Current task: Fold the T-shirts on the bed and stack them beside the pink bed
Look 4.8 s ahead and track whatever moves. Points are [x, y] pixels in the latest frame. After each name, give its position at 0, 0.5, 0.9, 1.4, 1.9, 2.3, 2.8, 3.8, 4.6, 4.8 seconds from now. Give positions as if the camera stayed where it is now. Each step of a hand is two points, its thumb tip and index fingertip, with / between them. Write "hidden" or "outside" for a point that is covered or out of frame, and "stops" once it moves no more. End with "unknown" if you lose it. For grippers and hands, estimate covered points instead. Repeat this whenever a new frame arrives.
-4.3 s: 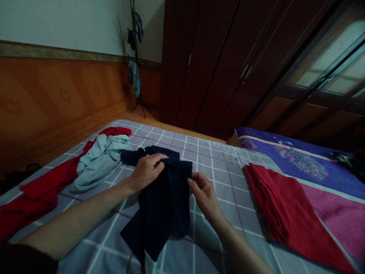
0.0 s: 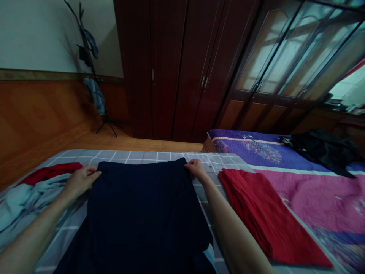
navy T-shirt with blue and white stripes: [145, 221] [152, 220] [154, 222] [153, 224] [153, 222] [155, 218] [155, 216] [157, 218] [152, 230] [137, 239]
left hand: [104, 171]/[100, 173] [126, 155]/[123, 155] [124, 157]/[124, 154] [120, 155]/[124, 148] [128, 151]/[124, 150] [132, 144]/[130, 145] [124, 151]/[125, 148] [154, 161]/[154, 150] [74, 242]/[67, 237] [62, 240]/[57, 244]
right hand: [185, 164]/[186, 164] [196, 160]/[196, 161] [196, 161]/[197, 161] [195, 159]/[195, 159] [194, 158]/[194, 157] [195, 156]/[193, 155] [196, 158]/[194, 156] [192, 159]/[193, 154] [180, 166]/[185, 156] [152, 191]/[157, 172]

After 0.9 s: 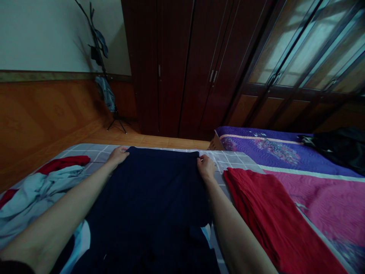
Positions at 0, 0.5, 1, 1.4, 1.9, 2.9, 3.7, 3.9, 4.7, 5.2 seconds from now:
navy T-shirt with blue and white stripes: [155, 217] [153, 218] [154, 216] [156, 214] [155, 211] [157, 213] [151, 225] [134, 232] [113, 258] [130, 260]
left hand: [129, 153]/[128, 150] [124, 150]/[128, 144] [132, 147]/[129, 145] [136, 140]/[134, 141] [128, 147]/[129, 144] [156, 157]/[157, 146] [78, 229]/[72, 224] [66, 226]/[63, 229] outside/[73, 257] outside
right hand: [199, 159]/[200, 159] [198, 157]/[199, 157] [197, 156]/[197, 155] [198, 153]/[197, 153] [200, 156]/[197, 154] [195, 157]/[197, 152] [182, 163]/[188, 154] [151, 186]/[158, 168] unknown

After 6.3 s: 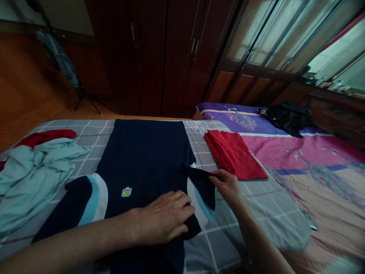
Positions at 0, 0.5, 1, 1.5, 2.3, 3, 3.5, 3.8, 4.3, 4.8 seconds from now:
navy T-shirt with blue and white stripes: [145, 181] [147, 178] [144, 177] [145, 177] [146, 178] [146, 176] [147, 174] [146, 174] [148, 170] [144, 168]
left hand: [186, 233]/[196, 220] [196, 225]/[201, 198] [178, 188]/[180, 169] [179, 198]/[184, 201] [178, 208]/[189, 202] [182, 206]/[192, 199] [184, 206]/[192, 199] [184, 207]/[192, 200] [180, 191]/[176, 199] [82, 164]/[82, 169]
right hand: [209, 177]/[209, 177] [223, 182]/[225, 182] [200, 215]/[195, 200] [209, 211]/[204, 202] [193, 164]/[194, 161] [195, 163]/[196, 163] [184, 175]/[188, 157] [179, 194]/[180, 170] [182, 195]/[181, 172] [136, 230]/[131, 188]

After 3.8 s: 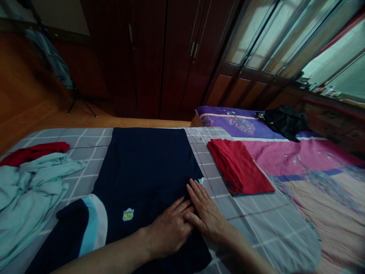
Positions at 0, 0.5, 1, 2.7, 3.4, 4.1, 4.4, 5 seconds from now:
left hand: [193, 233]/[201, 223] [190, 218]/[185, 227] [77, 187]/[77, 192] [61, 229]/[70, 218] [99, 208]/[108, 199] [98, 204]/[109, 199] [100, 201]/[111, 193] [112, 213]/[122, 188]
right hand: [185, 216]/[186, 187] [189, 216]/[187, 190] [142, 273]/[134, 218] outside/[73, 260] [100, 252]/[110, 254] outside outside outside

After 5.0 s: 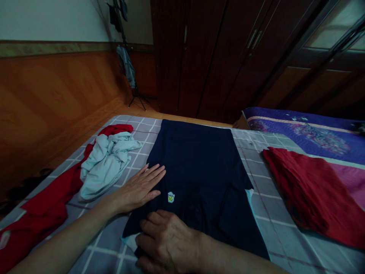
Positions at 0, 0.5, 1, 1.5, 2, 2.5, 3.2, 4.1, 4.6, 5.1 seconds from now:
navy T-shirt with blue and white stripes: [195, 183] [197, 187] [195, 184] [195, 182] [195, 182] [194, 183] [198, 189] [197, 194] [195, 196] [193, 199]
left hand: [159, 191]/[168, 173] [160, 168]/[161, 158] [170, 144]/[168, 141] [166, 139]/[164, 132] [168, 141]/[168, 132] [170, 141]/[169, 132] [156, 227]/[171, 212] [136, 237]/[153, 239] unknown
right hand: [136, 268]/[147, 248] outside/[148, 248] [135, 264]/[148, 244] [136, 237]/[148, 231] [138, 238]/[148, 231] unknown

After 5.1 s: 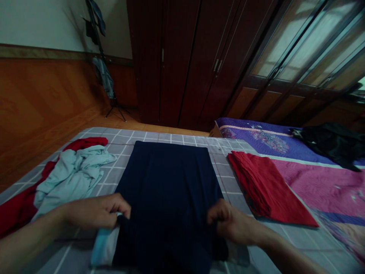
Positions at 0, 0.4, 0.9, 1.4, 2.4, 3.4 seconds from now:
navy T-shirt with blue and white stripes: [168, 205] [172, 177] [172, 178] [169, 178] [170, 179] [168, 177]
right hand: [221, 230]/[212, 233] [196, 159]/[197, 160] [201, 159]/[200, 159] [212, 163]/[207, 160] [205, 162]/[211, 165] [175, 166]/[177, 153]

